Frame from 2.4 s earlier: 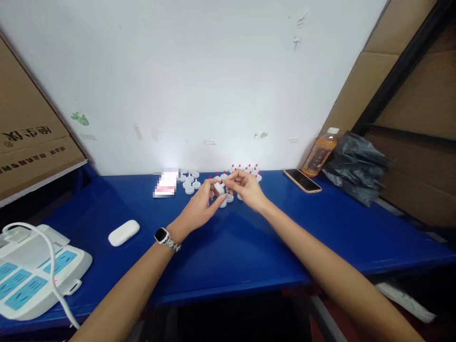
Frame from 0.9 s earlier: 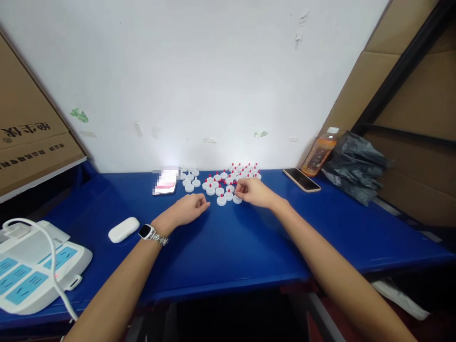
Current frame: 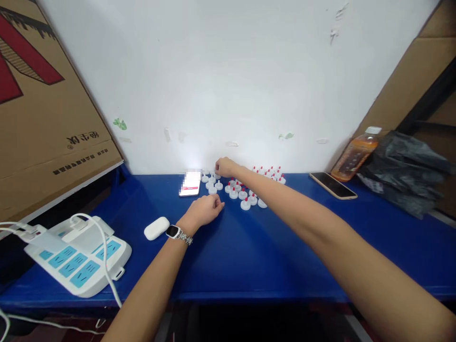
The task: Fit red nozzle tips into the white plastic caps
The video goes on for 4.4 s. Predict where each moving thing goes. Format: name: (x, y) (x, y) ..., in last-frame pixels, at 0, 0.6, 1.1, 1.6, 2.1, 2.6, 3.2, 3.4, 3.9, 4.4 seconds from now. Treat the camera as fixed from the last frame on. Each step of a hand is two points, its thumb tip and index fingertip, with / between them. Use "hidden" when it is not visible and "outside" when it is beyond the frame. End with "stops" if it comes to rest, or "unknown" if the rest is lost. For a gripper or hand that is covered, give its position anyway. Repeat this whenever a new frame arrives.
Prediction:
white plastic cap: (217, 175) (235, 186) (235, 193) (236, 194) (238, 195) (241, 197) (247, 200) (247, 200) (262, 183) hidden
red nozzle tip: hidden hidden hidden hidden (250, 178) (256, 186) (250, 193) (250, 193) (265, 177) hidden
left hand: (225, 204)/(218, 209) (238, 190)/(230, 179) (243, 196)/(236, 198) (244, 198)/(234, 203) (246, 199)/(236, 205) (248, 200)/(241, 204) (251, 205)/(243, 208) (252, 204)/(245, 208) (237, 194)/(235, 194) (229, 203)/(225, 208)
right hand: (218, 174)/(217, 171) (238, 180)/(238, 181) (250, 185)/(247, 184) (247, 185)/(247, 185) (252, 184)/(253, 185) (254, 189)/(259, 182) (251, 193)/(253, 197) (250, 193)/(254, 196) (267, 179)/(268, 182) (236, 197)/(236, 199)

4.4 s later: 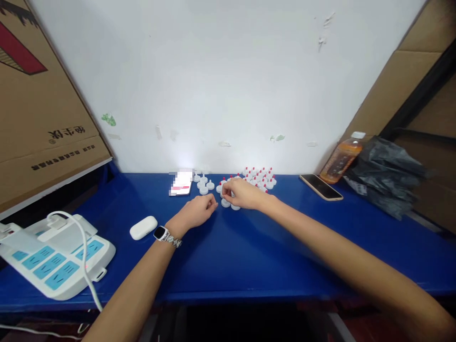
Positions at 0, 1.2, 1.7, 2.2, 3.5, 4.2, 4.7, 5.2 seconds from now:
white plastic cap: (210, 185) (223, 188) (222, 193) (223, 193) (234, 199) (267, 199) (263, 202) (263, 202)
red nozzle tip: hidden hidden hidden (240, 181) (238, 192) (269, 190) (265, 197) (265, 197)
left hand: (219, 203)/(215, 208) (228, 194)/(228, 191) (229, 196)/(227, 195) (230, 196)/(226, 199) (240, 205)/(240, 188) (243, 202)/(243, 192) (222, 197)/(210, 207) (216, 203)/(208, 210)
right hand: (226, 197)/(226, 199) (229, 180)/(229, 184) (240, 192)/(240, 191) (241, 183)/(242, 184) (239, 193)/(241, 198) (270, 195)/(272, 199) (252, 180)/(251, 180) unknown

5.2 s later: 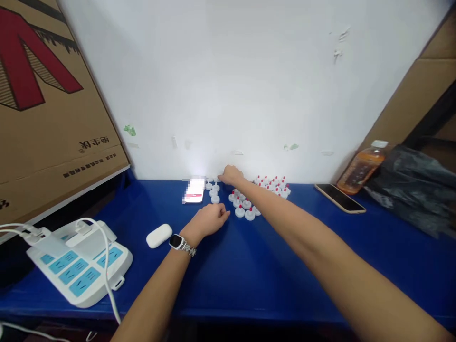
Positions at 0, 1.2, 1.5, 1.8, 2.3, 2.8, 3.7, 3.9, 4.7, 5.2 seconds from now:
white plastic cap: hidden (238, 196) (237, 199) (240, 201) (245, 205) (252, 211) (261, 212) (264, 209) hidden hidden
red nozzle tip: hidden hidden hidden (248, 188) (250, 191) (253, 201) (261, 202) (265, 201) hidden hidden
left hand: (230, 212)/(222, 219) (245, 201)/(241, 198) (243, 201)/(239, 206) (246, 204)/(242, 209) (250, 208)/(244, 213) (256, 216)/(250, 219) (265, 217)/(261, 217) (258, 219)/(257, 205) (230, 217)/(221, 222) (230, 212)/(222, 217)

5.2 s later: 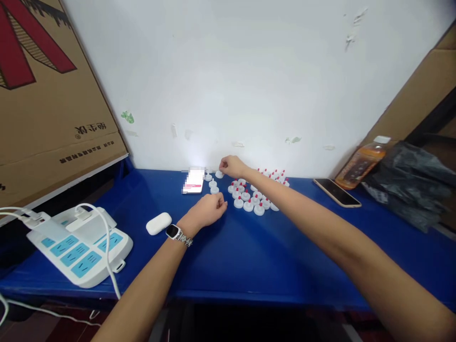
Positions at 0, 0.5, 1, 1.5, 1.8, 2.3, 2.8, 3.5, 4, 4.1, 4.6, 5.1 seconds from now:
white plastic cap: (219, 174) (244, 201) (240, 202) (241, 203) (241, 204) (240, 203) (241, 203) (240, 204) (243, 205) (244, 204) (249, 205) (249, 206)
red nozzle tip: hidden hidden hidden hidden hidden hidden hidden (242, 182) (257, 188) (256, 192) (257, 197) (255, 199)
left hand: (228, 203)/(221, 208) (251, 206)/(249, 199) (247, 206)/(243, 205) (248, 208)/(243, 208) (248, 209)/(242, 209) (247, 208)/(240, 210) (249, 209)/(243, 210) (248, 209)/(241, 210) (251, 209)/(245, 210) (252, 210)/(246, 211) (256, 211)/(250, 212) (256, 211)/(249, 214)
right hand: (223, 171)/(221, 172) (249, 194)/(249, 197) (251, 187)/(248, 187) (250, 184)/(244, 183) (249, 185)/(247, 186) (252, 185)/(247, 186) (254, 185)/(249, 186) (250, 188)/(248, 188) (256, 188)/(256, 188) (258, 192)/(256, 194) (257, 196)/(259, 198) (255, 198)/(258, 201)

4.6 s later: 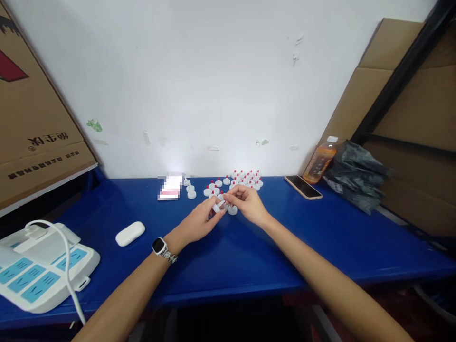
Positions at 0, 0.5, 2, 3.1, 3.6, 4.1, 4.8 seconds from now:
white plastic cap: (219, 206) (218, 207) (219, 183) hidden (219, 182) stops
white plastic cap: hidden hidden hidden (198, 179) (208, 196) (210, 200) (210, 201)
red nozzle tip: (224, 198) (223, 199) (220, 175) hidden (221, 173) stops
left hand: (226, 211)/(221, 213) (225, 211)/(221, 214) (209, 213)/(203, 218) (201, 196)/(196, 193) (216, 200)/(213, 199) (216, 204)/(212, 208) (216, 204)/(212, 208)
right hand: (224, 197)/(228, 199) (222, 199)/(227, 201) (219, 173)/(218, 171) (200, 177)/(202, 178) (223, 182)/(222, 185) (221, 188)/(217, 189) (220, 183)/(219, 183)

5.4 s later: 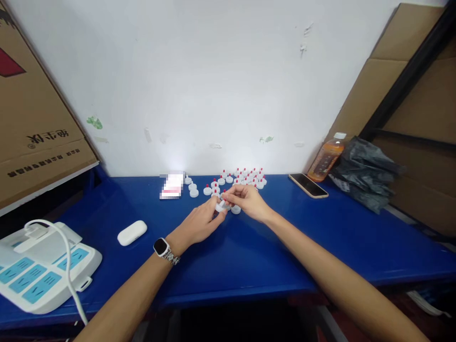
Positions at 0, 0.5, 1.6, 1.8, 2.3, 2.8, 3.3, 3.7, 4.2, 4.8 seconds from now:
white plastic cap: (194, 193) (194, 193) (192, 194) (191, 190) (215, 191) (226, 199) stops
red nozzle tip: hidden hidden hidden hidden hidden hidden hidden (241, 184) (238, 181) (231, 193)
left hand: (227, 210)/(219, 214) (229, 207)/(223, 210) (195, 208)/(188, 214) (196, 201)/(188, 203) (222, 195)/(219, 195) (235, 201)/(230, 204) (233, 204)/(228, 207) stops
right hand: (222, 196)/(225, 200) (222, 195)/(226, 198) (191, 190)/(194, 190) (194, 187)/(193, 189) (235, 175)/(234, 180) (244, 184)/(242, 182) (243, 185)/(243, 184) (244, 185)/(245, 186) (236, 181)/(238, 184) (232, 193)/(236, 195)

